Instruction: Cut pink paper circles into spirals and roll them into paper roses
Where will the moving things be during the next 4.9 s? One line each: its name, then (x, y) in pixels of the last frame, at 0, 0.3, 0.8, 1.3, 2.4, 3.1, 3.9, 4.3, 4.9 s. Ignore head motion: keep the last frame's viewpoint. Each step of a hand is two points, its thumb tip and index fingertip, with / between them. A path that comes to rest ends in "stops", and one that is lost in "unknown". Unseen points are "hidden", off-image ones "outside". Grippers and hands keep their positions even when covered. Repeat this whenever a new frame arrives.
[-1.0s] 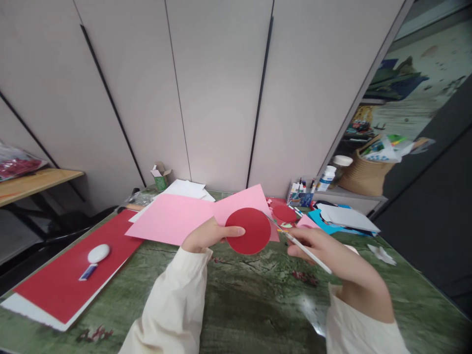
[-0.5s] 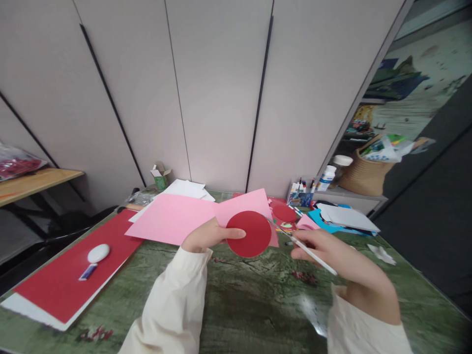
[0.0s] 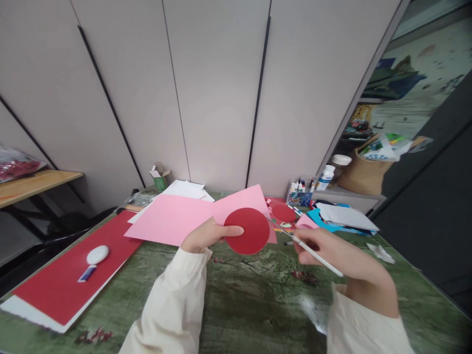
red paper circle: (246, 231) (255, 240) (258, 237) (261, 217) (237, 203) (242, 207) stops
white-handled scissors: (299, 241) (310, 217) (292, 224) (304, 222) (282, 236) (283, 230) stops
small pink paper sheet: (247, 210) (256, 222) (260, 222) (273, 206) (240, 188) (248, 189) stops
left hand: (241, 229)/(241, 221) (251, 239)/(254, 227) (257, 233)/(262, 221) (265, 220)/(263, 225) (239, 205)/(239, 218) (246, 210)/(243, 215) (244, 210)/(242, 213) (244, 211)/(241, 211) (246, 213)/(243, 212)
right hand: (294, 258)/(305, 257) (302, 222)/(296, 228) (270, 231)/(279, 233) (277, 218)/(285, 228) (269, 239)/(274, 248) (272, 235)/(275, 245) (273, 236)/(285, 247) stops

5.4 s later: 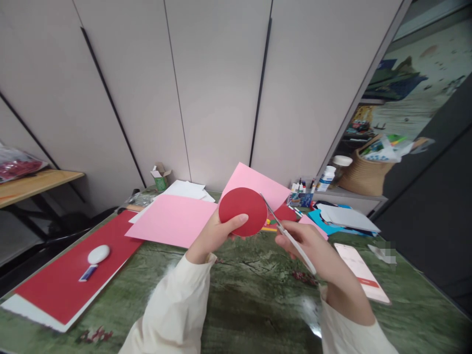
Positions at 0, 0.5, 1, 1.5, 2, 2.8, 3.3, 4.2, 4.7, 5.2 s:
red paper circle: (243, 211) (242, 213) (240, 215) (239, 216) (249, 226) (258, 224) (258, 222) (232, 201) (242, 207) (242, 208)
white-handled scissors: (285, 233) (285, 233) (286, 234) (286, 233) (322, 218) (308, 212) (307, 212) (285, 240) (285, 234) (286, 234)
small pink paper sheet: (252, 195) (252, 196) (252, 198) (250, 199) (261, 216) (276, 221) (276, 219) (246, 188) (261, 195) (262, 196)
left hand: (249, 214)/(246, 215) (245, 216)/(244, 213) (244, 219)/(242, 214) (242, 221)/(241, 220) (252, 231)/(252, 226) (258, 220)/(253, 234) (262, 223)/(255, 235) (234, 201)/(232, 218) (245, 209)/(238, 227) (245, 210)/(239, 232)
right hand: (273, 237)/(287, 248) (275, 238)/(288, 249) (276, 242)/(292, 251) (277, 244)/(295, 252) (307, 224)/(308, 227) (278, 220)/(276, 208) (277, 219)/(278, 206) (273, 245)/(282, 259) (274, 237)/(283, 253) (275, 237)/(282, 251)

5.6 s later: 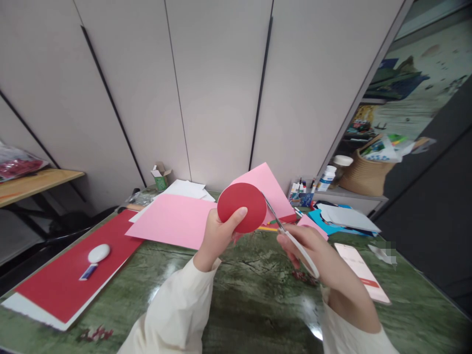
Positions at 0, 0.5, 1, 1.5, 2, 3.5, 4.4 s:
red paper circle: (242, 207) (240, 208) (243, 210) (243, 210) (241, 211) (241, 217) (240, 223)
small pink paper sheet: (263, 196) (262, 196) (266, 198) (267, 199) (266, 201) (266, 207) (267, 218)
left hand: (244, 210)/(237, 231) (243, 209)/(235, 230) (245, 212)/(237, 229) (245, 211)/(236, 228) (242, 214)/(238, 224) (243, 218)/(236, 221) (244, 225)/(236, 230)

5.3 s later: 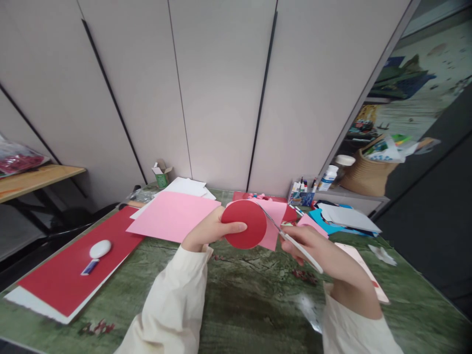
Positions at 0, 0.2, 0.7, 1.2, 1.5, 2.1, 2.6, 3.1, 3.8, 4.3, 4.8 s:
red paper circle: (244, 224) (243, 225) (241, 230) (241, 231) (243, 237) (261, 260) (265, 229) (250, 209) (243, 205) (248, 208) (247, 209)
white-handled scissors: (286, 236) (286, 237) (286, 238) (287, 239) (318, 239) (287, 234) (304, 215) (325, 209) (288, 233) stops
small pink paper sheet: (271, 221) (271, 223) (268, 228) (268, 232) (269, 244) (283, 276) (281, 249) (271, 225) (270, 212) (273, 217) (271, 218)
left hand: (246, 225)/(239, 228) (246, 227)/(238, 230) (242, 231)/(241, 231) (241, 232)/(240, 231) (244, 239)/(245, 239) (264, 263)/(258, 263) (270, 231)/(270, 227) (253, 210)/(251, 213) (244, 205)/(244, 211) (251, 210)/(247, 217) (251, 209)/(247, 216)
right hand: (278, 240)/(291, 252) (278, 242)/(296, 254) (281, 248)/(293, 256) (282, 251)/(295, 257) (313, 253)/(303, 249) (275, 249)/(284, 242) (281, 227)/(294, 226) (303, 213)/(309, 220) (280, 237)/(285, 252) (280, 235)/(284, 251) (280, 238)/(291, 252)

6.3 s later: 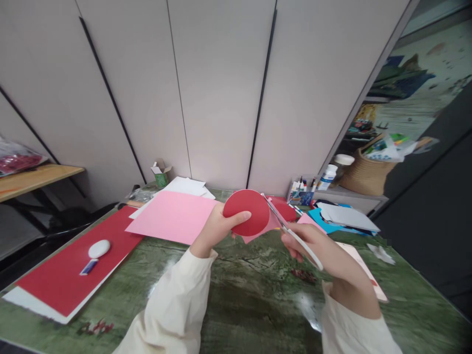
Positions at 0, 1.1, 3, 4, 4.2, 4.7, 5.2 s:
red paper circle: (246, 212) (229, 197) (232, 198) (255, 211) (261, 205) (265, 202) (288, 203)
white-handled scissors: (288, 230) (269, 226) hidden (286, 211) (291, 210) (298, 206) (310, 204)
small pink paper sheet: (265, 223) (239, 260) hidden (320, 224) stops
pink paper circle: hidden hidden hidden hidden hidden (249, 200) (242, 191)
left hand: (249, 214)/(244, 222) (233, 198)/(232, 205) (235, 199)/(234, 206) (259, 212)/(258, 213) (258, 213)/(258, 214) (253, 209)/(250, 213) (236, 199)/(234, 202)
right hand: (280, 236)/(292, 250) (262, 229)/(270, 236) unknown

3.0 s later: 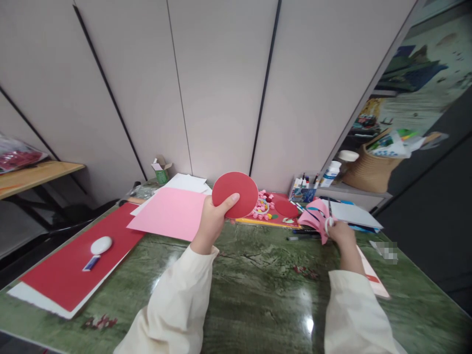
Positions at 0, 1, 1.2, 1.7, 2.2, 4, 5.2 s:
red paper circle: (235, 195) (258, 209) (264, 203) (268, 199) (290, 200) (284, 205) hidden
white-handled scissors: hidden (290, 208) (295, 208) (302, 204) (313, 202) (300, 201) (328, 202)
pink paper circle: hidden hidden hidden (252, 197) (244, 188) (240, 203) (287, 206)
left hand: (237, 196)/(237, 204) (263, 209)/(261, 211) (261, 211)/(260, 211) (255, 206)/(253, 210) (238, 196)/(236, 199) unknown

